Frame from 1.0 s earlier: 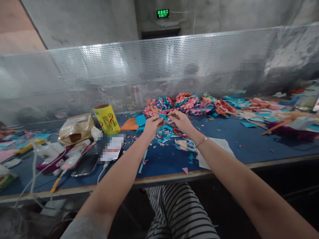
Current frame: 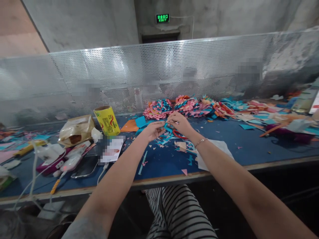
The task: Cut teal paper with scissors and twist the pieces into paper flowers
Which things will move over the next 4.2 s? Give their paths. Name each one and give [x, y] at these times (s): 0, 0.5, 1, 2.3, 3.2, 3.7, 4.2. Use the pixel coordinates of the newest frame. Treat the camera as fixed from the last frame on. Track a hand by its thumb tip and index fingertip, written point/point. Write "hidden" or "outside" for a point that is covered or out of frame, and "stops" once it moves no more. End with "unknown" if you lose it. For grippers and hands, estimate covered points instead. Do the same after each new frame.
folded teal paper piece: [166, 125] [165, 121] [166, 121] [163, 119] stops

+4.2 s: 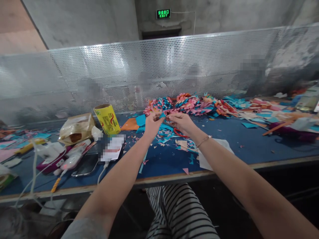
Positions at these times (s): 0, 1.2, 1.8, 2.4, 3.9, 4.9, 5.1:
folded teal paper piece: [162, 116] [163, 118] [166, 120] [168, 120] [169, 121] stops
left hand: [166, 118]/[164, 115] [168, 119]/[164, 116] [170, 123]/[165, 118] [168, 121]/[167, 121] [170, 122]/[168, 124] [172, 124]/[169, 124] [171, 124]/[168, 124]
right hand: [169, 118]/[168, 117] [170, 115]/[170, 117] [168, 120]/[168, 120] [168, 122]/[169, 120] stops

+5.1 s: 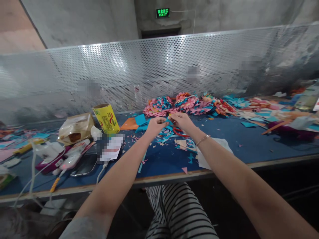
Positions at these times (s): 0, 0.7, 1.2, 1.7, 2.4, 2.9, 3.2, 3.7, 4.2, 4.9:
left hand: [170, 123]/[167, 123] [170, 124]/[167, 123] [170, 122]/[167, 123] [169, 122]/[167, 124] [168, 122]/[167, 124] [165, 119]/[169, 124] [163, 116]/[165, 120] [164, 119]/[164, 119] [164, 118]/[164, 118] [167, 116]/[165, 118]

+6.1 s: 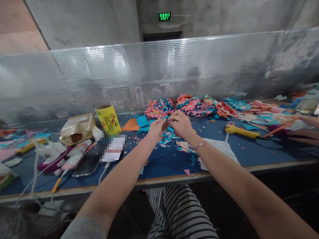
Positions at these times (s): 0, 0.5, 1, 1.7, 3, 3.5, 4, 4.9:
left hand: [169, 117]/[165, 121] [170, 116]/[168, 120] [171, 117]/[169, 119] [171, 118]/[168, 121] [145, 118]/[145, 121] [157, 122]/[154, 127] unknown
right hand: [169, 120]/[167, 122] [170, 119]/[169, 120] [169, 117]/[173, 113] [169, 117]/[171, 115] [165, 129]/[163, 121] [167, 125]/[165, 130] [191, 121]/[189, 116] [184, 117]/[180, 115]

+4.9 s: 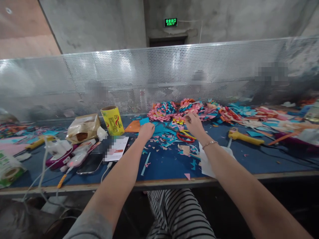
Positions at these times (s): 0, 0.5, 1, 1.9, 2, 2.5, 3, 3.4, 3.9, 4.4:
teal paper square: hidden [162, 120] [168, 121] [170, 125] [170, 128] [170, 128] [167, 127] [163, 124] [167, 122] [167, 120]
left hand: [154, 127]/[155, 130] [157, 122]/[159, 123] [164, 125]/[165, 125] [167, 128]/[166, 129] [167, 130]/[166, 130] [168, 131]/[166, 131] [166, 131]/[164, 130] [162, 120]/[161, 125] [162, 124]/[162, 125] [163, 123]/[162, 123]
right hand: [187, 121]/[184, 119] [178, 123]/[176, 120] [174, 124]/[171, 117] [175, 123]/[174, 120] [174, 125]/[175, 122] [174, 127]/[173, 122] [171, 128]/[168, 129] [169, 132]/[165, 132] [170, 127]/[167, 127] [172, 125]/[171, 117]

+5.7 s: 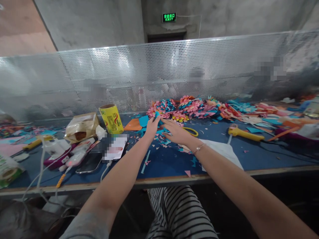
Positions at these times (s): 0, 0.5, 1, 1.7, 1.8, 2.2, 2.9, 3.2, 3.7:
teal paper square: [157, 116] [159, 117] [165, 119] [167, 122] [167, 122] [166, 121] [167, 121] [169, 122] [169, 123]
left hand: [161, 114]/[161, 119] [160, 115]/[160, 120] [165, 117]/[165, 122] [171, 123]/[168, 124] [170, 123]/[167, 122] [168, 122]/[168, 120] stops
right hand: [164, 134]/[159, 129] [164, 133]/[160, 132] [171, 119]/[169, 115] [169, 122]/[171, 122] [169, 122]/[171, 121] [169, 121]/[172, 119] stops

